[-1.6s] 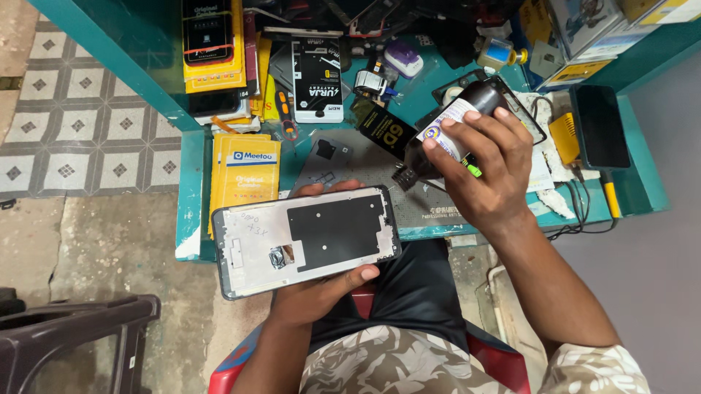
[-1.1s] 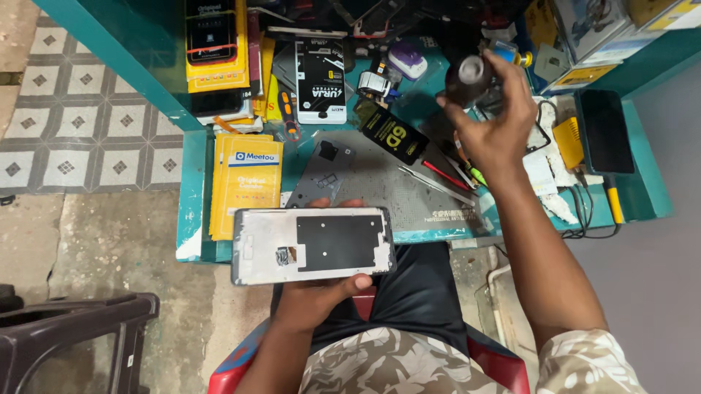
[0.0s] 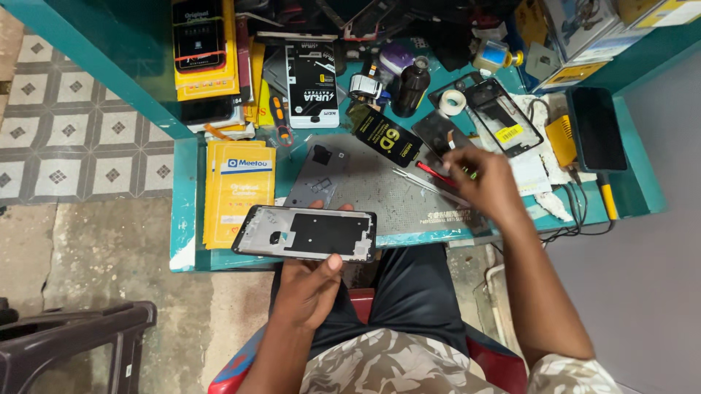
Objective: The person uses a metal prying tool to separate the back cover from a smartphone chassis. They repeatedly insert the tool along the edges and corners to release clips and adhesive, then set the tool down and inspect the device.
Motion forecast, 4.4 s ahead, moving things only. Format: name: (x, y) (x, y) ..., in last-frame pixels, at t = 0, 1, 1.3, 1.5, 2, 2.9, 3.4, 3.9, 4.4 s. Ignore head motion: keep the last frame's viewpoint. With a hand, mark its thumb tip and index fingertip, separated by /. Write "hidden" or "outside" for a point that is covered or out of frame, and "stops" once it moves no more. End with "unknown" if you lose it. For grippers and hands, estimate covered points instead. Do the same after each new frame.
silver and black phone chassis: (306, 233) (299, 243) (301, 239) (303, 239) (312, 251) (320, 277) stops
long metal tweezers: (427, 186) (458, 183) (450, 172) (449, 177) (455, 195) (465, 265) (447, 268) (439, 264) (436, 275)
left hand: (342, 260)/(320, 205) (348, 268)/(304, 206) (346, 253)/(302, 201) (345, 242)/(303, 202) (369, 247)/(344, 206) (387, 262)/(379, 221) (384, 254)/(375, 221) (383, 255)/(379, 237) (380, 255)/(376, 216)
right hand: (448, 165)/(448, 160) (447, 176)/(458, 154) (462, 168)/(447, 163) (446, 175)/(438, 170) (446, 197)/(457, 183) (422, 234)/(446, 234) (397, 229)/(420, 225) (391, 233)/(412, 231) (391, 234)/(412, 235)

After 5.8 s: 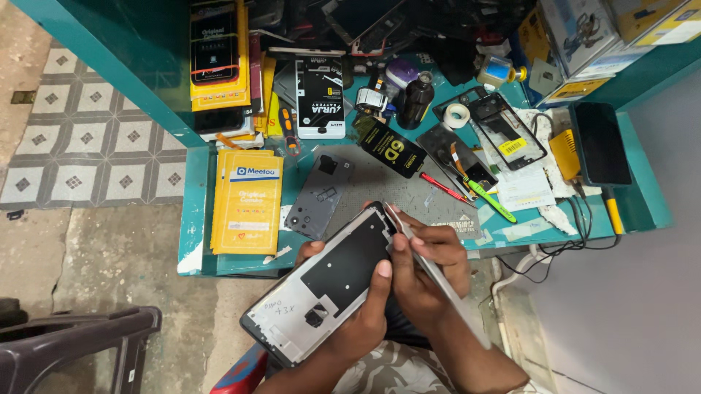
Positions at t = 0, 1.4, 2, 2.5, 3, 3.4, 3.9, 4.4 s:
silver and black phone chassis: (322, 285) (310, 285) (317, 281) (313, 284) (322, 284) (320, 285) (335, 293) (329, 289)
left hand: (383, 267)/(372, 245) (371, 269)/(365, 240) (377, 261)/(364, 233) (376, 269)/(371, 244) (378, 268)/(372, 243) (375, 263)/(363, 238) (380, 266)/(357, 241) (384, 269)/(377, 251)

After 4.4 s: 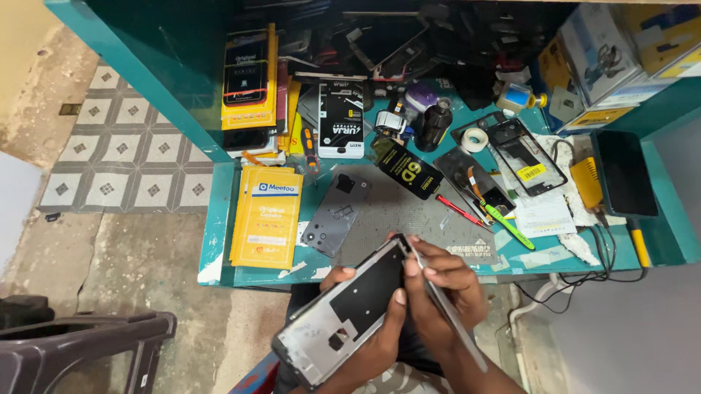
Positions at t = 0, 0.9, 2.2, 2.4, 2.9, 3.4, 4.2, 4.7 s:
silver and black phone chassis: (345, 310) (342, 314) (343, 310) (335, 301) (330, 302) (331, 306) (339, 317) (346, 309)
long metal tweezers: (445, 304) (460, 306) (467, 295) (465, 293) (475, 301) (473, 301) (435, 301) (437, 293)
left hand: (400, 293)/(393, 274) (399, 294)/(383, 254) (396, 290)/(380, 247) (391, 285)/(375, 242) (388, 292)/(374, 247) (393, 295)/(384, 248) (393, 305)/(390, 254) (400, 302)/(393, 251)
right hand: (410, 263)/(432, 271) (415, 266)/(432, 271) (413, 259)/(432, 265) (416, 260)/(437, 266) (424, 267)/(449, 273) (419, 267)/(444, 275) (391, 257)/(414, 272) (394, 254)/(414, 267)

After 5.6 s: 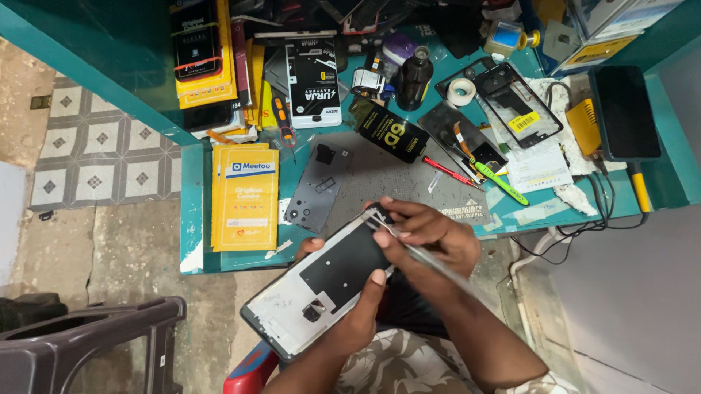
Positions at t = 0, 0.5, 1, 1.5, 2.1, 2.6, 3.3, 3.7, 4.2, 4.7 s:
silver and black phone chassis: (322, 282) (307, 270) (308, 262) (308, 258) (322, 280) (319, 262) (326, 257) (336, 263) (327, 254) (311, 255)
long metal tweezers: (433, 263) (415, 202) (395, 183) stops
green and black toothbrush: (496, 180) (496, 180) (496, 180) (459, 170) (429, 199) (422, 203) (468, 169) (453, 187) (471, 174) (491, 162)
left hand: (381, 274)/(369, 235) (356, 265)/(356, 247) (351, 264)/(308, 223) (352, 261)/(312, 215) (374, 270)/(363, 226) (367, 276)/(335, 222) (373, 272)/(343, 213) (380, 270)/(355, 221) (374, 273)/(341, 214) (360, 273)/(320, 210)
right hand: (387, 231)/(413, 236) (407, 187)/(424, 195) (450, 162)/(456, 154) (481, 156)/(482, 141) (396, 207)/(423, 195) (396, 235)/(421, 178) (414, 218)/(444, 141) (398, 221)/(437, 141) (417, 198)/(461, 135) (456, 145)/(460, 128)

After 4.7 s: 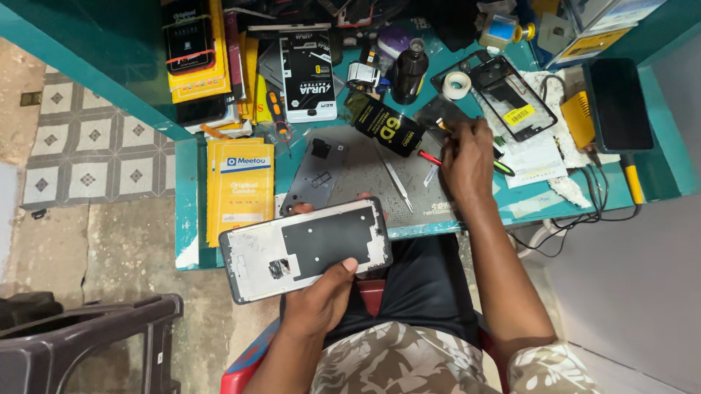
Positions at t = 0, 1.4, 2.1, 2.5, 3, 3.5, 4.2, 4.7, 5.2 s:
silver and black phone chassis: (306, 250) (243, 279) (259, 279) (263, 277) (263, 277) (264, 278) (252, 283) (264, 273) (253, 279)
dark brown bottle with white label: (409, 73) (419, 76) (440, 176) (433, 179) (438, 177) (443, 169) (405, 77) (401, 86) (401, 86)
left hand: (355, 267)/(315, 204) (306, 251)/(282, 216) (328, 256)/(288, 199) (337, 255)/(307, 198) (331, 252)/(271, 208) (337, 256)/(294, 202) (307, 258)/(293, 240) (316, 256)/(304, 222) (307, 259)/(293, 229)
right hand: (451, 140)/(454, 123) (395, 92)/(432, 54) (454, 171)/(444, 165) (432, 182)/(423, 185) (435, 189)/(421, 185) (445, 176)/(436, 165) (386, 96)/(422, 58) (408, 199)/(414, 177) (428, 196)/(429, 178)

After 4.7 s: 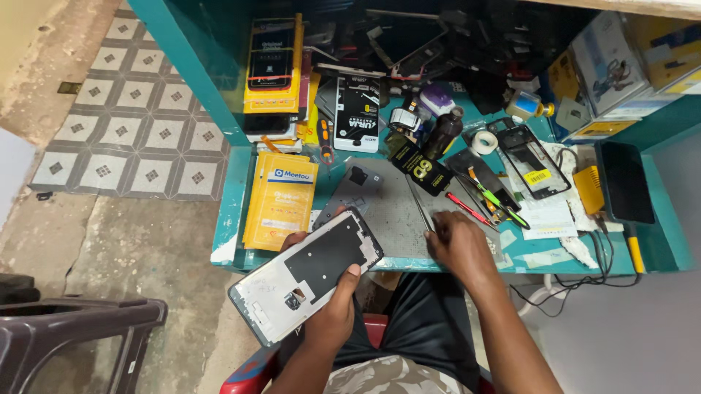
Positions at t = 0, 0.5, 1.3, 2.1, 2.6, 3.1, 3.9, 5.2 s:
silver and black phone chassis: (307, 277) (296, 281) (301, 282) (313, 278) (327, 282) (340, 294) (351, 295) (363, 313)
long metal tweezers: (421, 207) (431, 215) (429, 216) (457, 192) (514, 235) (509, 287) (489, 295) (498, 293)
left hand: (357, 269)/(352, 235) (349, 270)/(340, 239) (354, 273)/(346, 241) (366, 269)/(359, 232) (382, 267)/(371, 216) (388, 280)/(378, 230) (398, 287)/(402, 248) (390, 277)/(375, 242)
right hand: (429, 236)/(437, 217) (447, 236)/(450, 220) (464, 238)/(463, 226) (447, 218)/(451, 198) (479, 233)/(474, 217) (453, 262)/(482, 257) (433, 258)/(464, 260) (429, 260)/(455, 257)

